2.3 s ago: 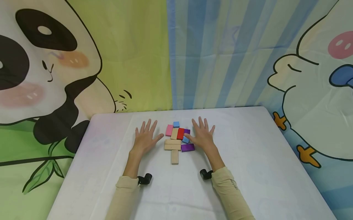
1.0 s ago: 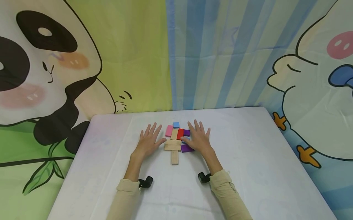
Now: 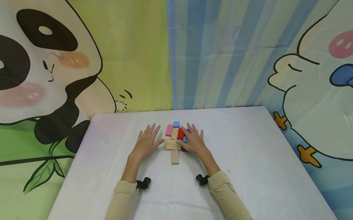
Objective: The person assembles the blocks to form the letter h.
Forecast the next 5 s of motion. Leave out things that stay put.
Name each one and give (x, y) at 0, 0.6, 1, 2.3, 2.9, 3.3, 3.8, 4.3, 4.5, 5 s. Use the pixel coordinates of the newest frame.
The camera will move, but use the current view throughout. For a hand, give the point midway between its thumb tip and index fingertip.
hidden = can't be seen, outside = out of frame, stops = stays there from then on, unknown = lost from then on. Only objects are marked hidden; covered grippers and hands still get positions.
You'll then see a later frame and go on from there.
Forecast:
long wooden block: (173, 147) (173, 147) (173, 147) (170, 147) (170, 148) (170, 149) (170, 151) (170, 152) (170, 152) (158, 149)
short flat wooden block: (175, 157) (175, 157) (175, 157) (175, 157) (174, 160) (173, 161) (170, 165) (168, 168) stops
right hand: (177, 135) (171, 141) (168, 145) (167, 151) (163, 149) (164, 149) (165, 152) (167, 153) (167, 153) (154, 151)

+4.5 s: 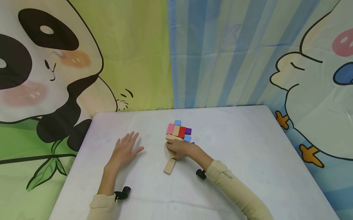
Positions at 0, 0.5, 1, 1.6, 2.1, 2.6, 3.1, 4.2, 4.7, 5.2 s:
long wooden block: (170, 151) (159, 148) (140, 151) (136, 152) stops
left hand: (138, 141) (134, 142) (128, 143) (125, 147) (127, 150) (131, 154) (133, 156) stops
right hand: (168, 152) (155, 150) (137, 155) (135, 157) (133, 154) (134, 151) (162, 153) (173, 147) stops

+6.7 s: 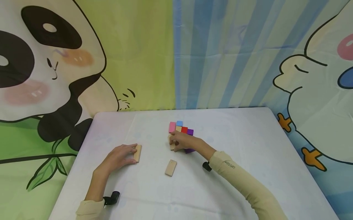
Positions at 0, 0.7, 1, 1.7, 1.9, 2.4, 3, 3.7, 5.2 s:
long wooden block: (172, 142) (157, 139) (149, 139) (140, 138) stops
right hand: (171, 149) (156, 143) (147, 143) (137, 142) (137, 142) (138, 142) (139, 143) (139, 142) (179, 121)

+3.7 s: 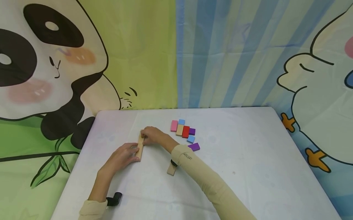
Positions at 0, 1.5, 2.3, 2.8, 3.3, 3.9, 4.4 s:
left hand: (137, 155) (138, 151) (138, 151) (138, 151) (139, 148) stops
right hand: (141, 141) (181, 120) (173, 125) (171, 129) stops

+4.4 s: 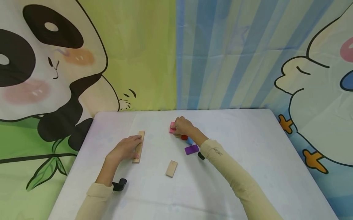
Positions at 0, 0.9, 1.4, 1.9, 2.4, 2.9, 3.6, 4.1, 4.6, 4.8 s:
pink block: (173, 128) (153, 126) (143, 124) stops
right hand: (171, 132) (152, 131) (141, 130) (142, 131) (141, 129) (143, 132) (141, 130) (142, 128) (146, 128) (156, 133)

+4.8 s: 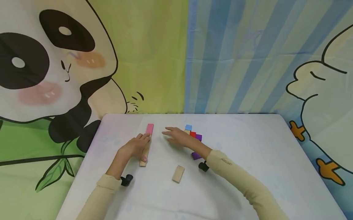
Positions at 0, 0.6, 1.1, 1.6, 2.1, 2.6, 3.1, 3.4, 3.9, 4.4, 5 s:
red block: (192, 135) (192, 135) (192, 135) (192, 135) (192, 137) (192, 138) (192, 138) (192, 136) (186, 128) (169, 123) (150, 119)
right hand: (163, 136) (192, 150) (194, 152) (192, 144) (191, 143) (192, 143) (192, 143) (192, 141) (185, 133) (168, 127) (149, 121)

